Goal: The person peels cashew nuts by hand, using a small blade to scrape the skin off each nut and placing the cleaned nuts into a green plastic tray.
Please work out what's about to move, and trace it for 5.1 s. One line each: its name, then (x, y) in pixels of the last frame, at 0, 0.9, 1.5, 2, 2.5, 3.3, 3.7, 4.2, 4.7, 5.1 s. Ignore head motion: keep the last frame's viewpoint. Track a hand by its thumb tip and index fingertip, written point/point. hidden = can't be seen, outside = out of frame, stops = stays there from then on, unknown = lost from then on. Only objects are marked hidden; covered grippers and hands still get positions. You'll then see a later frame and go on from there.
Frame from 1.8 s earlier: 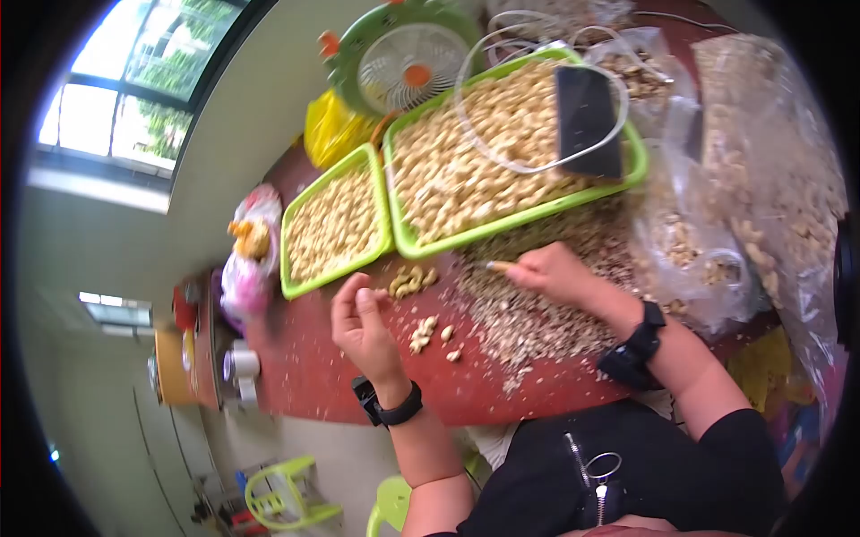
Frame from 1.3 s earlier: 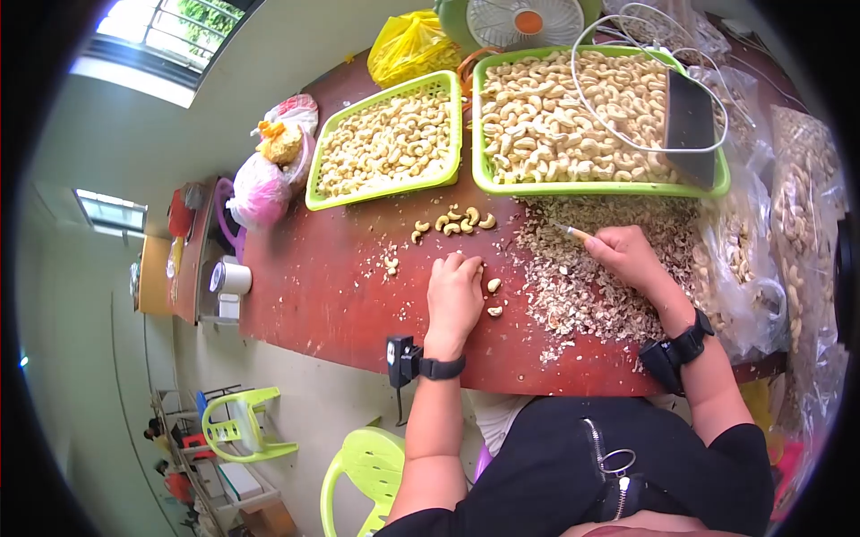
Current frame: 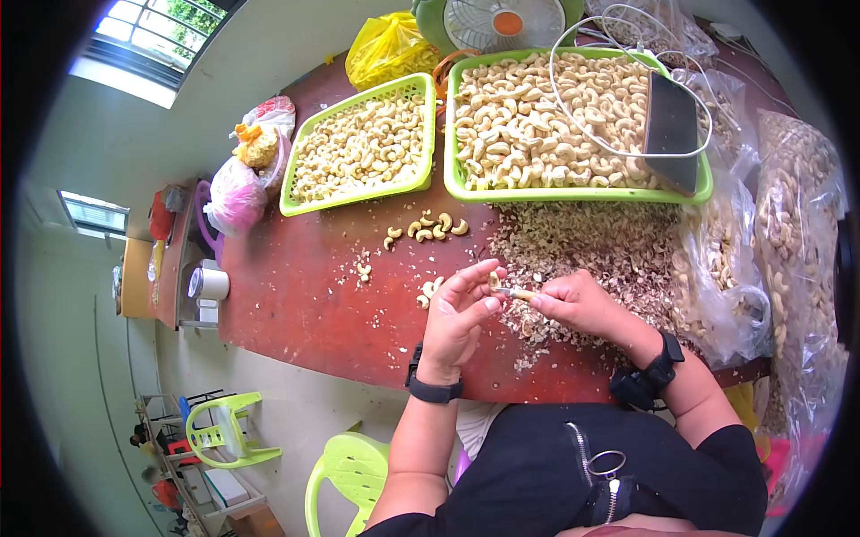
cashew nut: (493, 281) (504, 291) (508, 296) (503, 307) (503, 290) (504, 305) (508, 294) (503, 294) (501, 306) (502, 302)
left hand: (497, 300)/(493, 261) (509, 305)/(509, 277) (513, 313)/(516, 286) (509, 316)/(508, 295) (503, 305)/(501, 281) (509, 308)/(499, 294) (505, 307)/(502, 288) (498, 306)/(499, 289) stops

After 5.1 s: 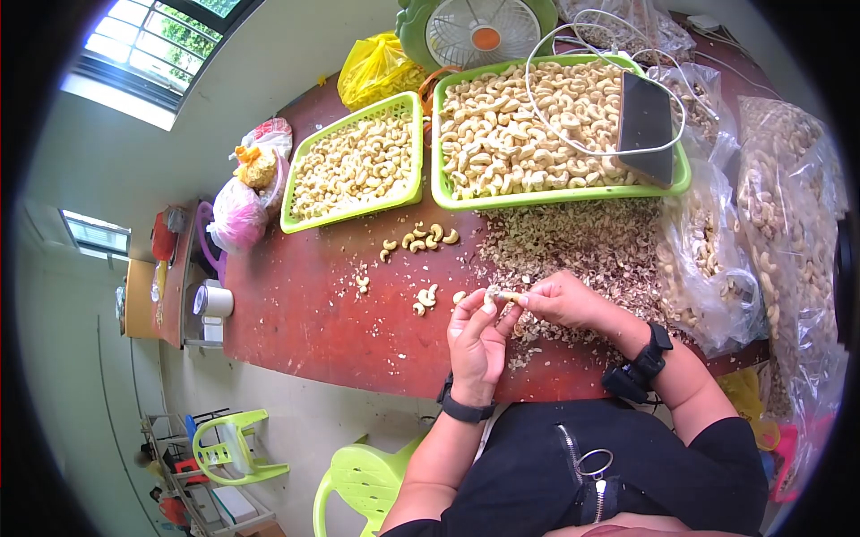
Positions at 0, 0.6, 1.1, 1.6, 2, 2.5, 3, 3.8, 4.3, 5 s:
small peeling knife: (509, 295) (506, 299) (509, 295) (509, 293) (517, 285) (510, 292) (506, 295) (507, 296) (516, 282) (523, 262)
cashew nut: (489, 302) (489, 294) (488, 292) (486, 300) (478, 294) (487, 288) (484, 289) (485, 299) (431, 288) hidden
left hand: (490, 308)/(483, 294) (487, 306)/(482, 293) (487, 303)/(480, 293) (488, 309)/(479, 298) (470, 300)/(476, 286) (475, 297)/(485, 287) (485, 300)/(480, 286) (482, 306)/(476, 299) (429, 292)/(435, 282) (253, 294)/(247, 248)
right hand: (521, 300)/(537, 320) (517, 304)/(543, 320) (520, 300)/(533, 318) (521, 297)/(538, 315) (524, 289)/(544, 312) (521, 296)/(544, 315) (519, 301)/(542, 318) (521, 303)/(540, 316) (527, 290)/(549, 307) (535, 271)/(551, 292)

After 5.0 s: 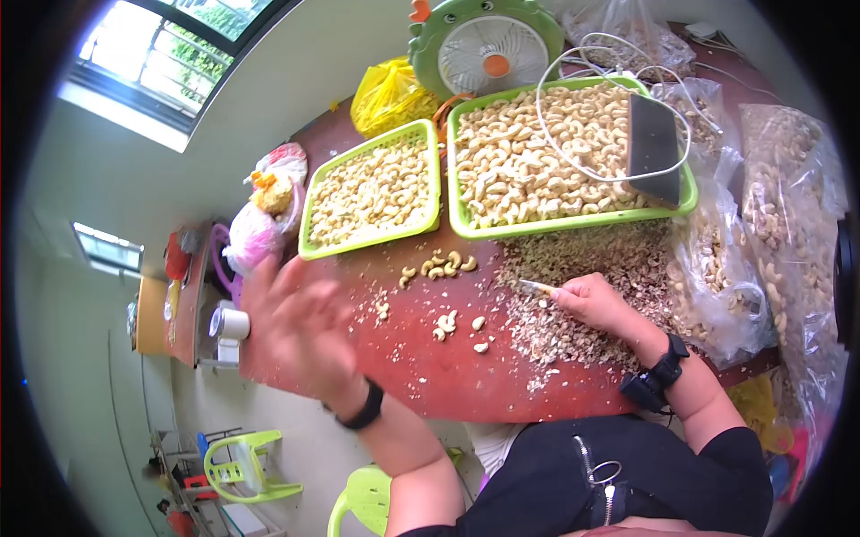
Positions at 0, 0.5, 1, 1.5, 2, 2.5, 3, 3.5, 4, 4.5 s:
small peeling knife: (540, 287) (540, 289) (539, 290) (539, 291) (544, 283) (540, 290) (522, 322) (524, 325) (528, 314) (535, 306)
cashew nut: (478, 322) (478, 322) (478, 322) (479, 314) (403, 253) hidden hidden hidden hidden hidden
cashew nut: (451, 318) (451, 318) (451, 318) (451, 318) (451, 318) (453, 316) (501, 323) (504, 318) (508, 328) (488, 312)

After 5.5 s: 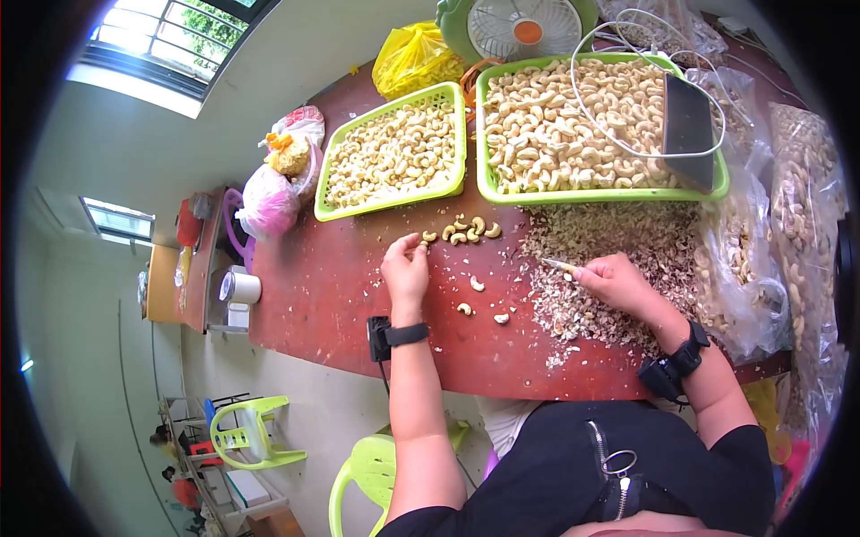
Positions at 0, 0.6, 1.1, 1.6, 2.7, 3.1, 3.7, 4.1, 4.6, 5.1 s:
small peeling knife: (563, 267) (562, 275) (563, 280) (562, 278) (553, 292) (547, 304) stops
cashew nut: hidden (473, 273) (499, 294) (516, 307) (526, 312) (526, 299) stops
left hand: (421, 244)/(416, 236) (467, 280)/(471, 262) (489, 296)/(499, 286) (510, 311)/(514, 298) (511, 306)/(517, 304) (523, 310)/(519, 291) (522, 311)/(519, 290) (525, 310)/(518, 294) (525, 311)/(518, 305) (524, 312)/(518, 306)
right hand: (577, 275)/(594, 294) (572, 281)/(592, 302) (570, 286)/(589, 307) (570, 286)/(589, 308) (564, 298)/(585, 320) (559, 311)/(574, 325) stops

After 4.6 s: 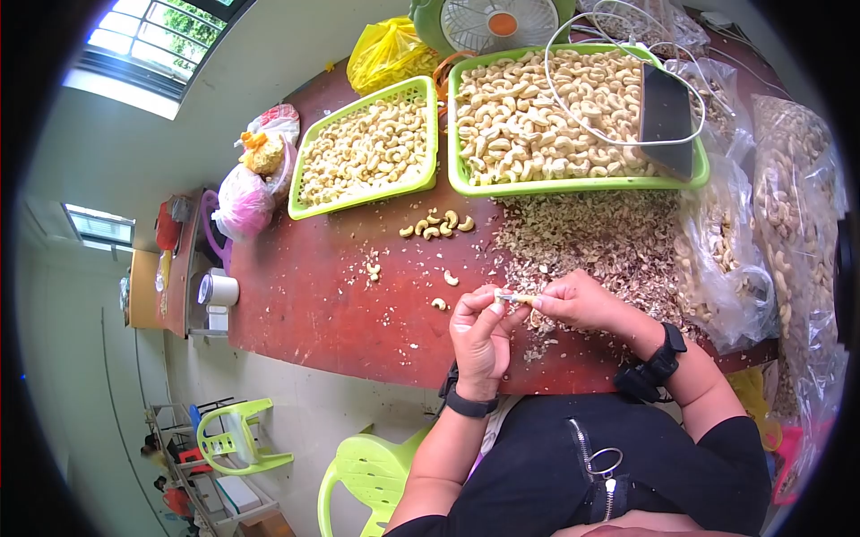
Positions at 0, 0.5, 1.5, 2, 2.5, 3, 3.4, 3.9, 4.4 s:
small peeling knife: (521, 298) (522, 296) (522, 302) (522, 295) (519, 301) (518, 294) (532, 271) (532, 269) (538, 260)
cashew nut: (500, 297) (497, 296) (495, 292) (495, 288) (493, 295) (499, 293) (423, 240) hidden hidden
left hand: (499, 304)/(491, 298) (498, 305)/(491, 299) (498, 305)/(488, 286) (501, 300)/(489, 284) (499, 306)/(486, 285) (501, 302)/(490, 287) (437, 277)/(420, 252) outside (439, 265)/(434, 260)
right hand: (533, 304)/(550, 319) (534, 300)/(553, 318) (533, 306)/(553, 323) (533, 302)/(552, 317) (530, 307)/(553, 320) (534, 300)/(553, 315) (544, 280)/(565, 299) (543, 276)/(567, 297) (550, 270)/(566, 291)

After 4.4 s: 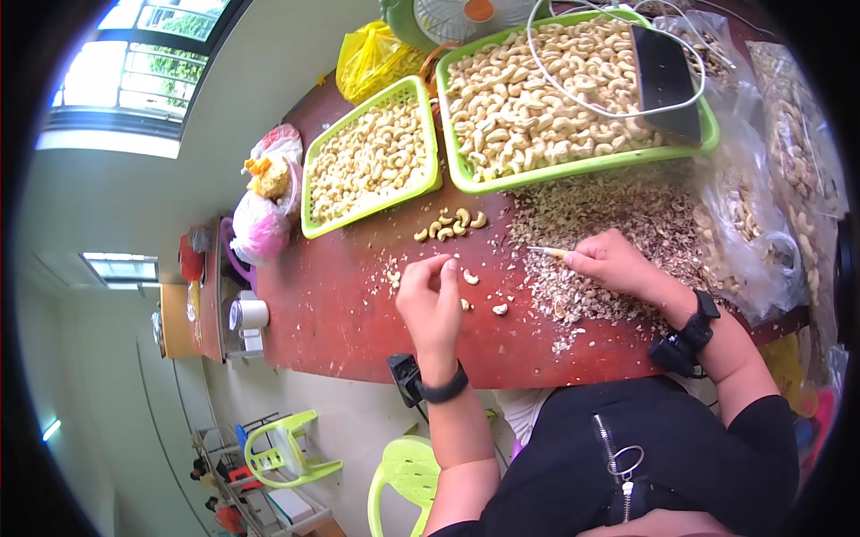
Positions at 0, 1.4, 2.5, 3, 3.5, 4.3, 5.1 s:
small peeling knife: (552, 251) (558, 255) (553, 245) (553, 243) (562, 241) (566, 241) (550, 254)
cashew nut: (500, 309) (500, 309) (500, 309) (500, 309) (500, 309) hidden (520, 300)
left hand: (451, 270)/(446, 265) (669, 254)/(670, 244) (505, 254)/(503, 244) (398, 284)/(393, 284) (425, 302)/(422, 300) (586, 241)/(588, 226) (511, 303)/(518, 289)
right hand: (566, 260)/(586, 279) (592, 275)/(580, 273) (571, 256)/(585, 261) (570, 253)/(584, 264) (580, 251)/(591, 262) (578, 251)/(588, 257) (567, 262)/(586, 276)

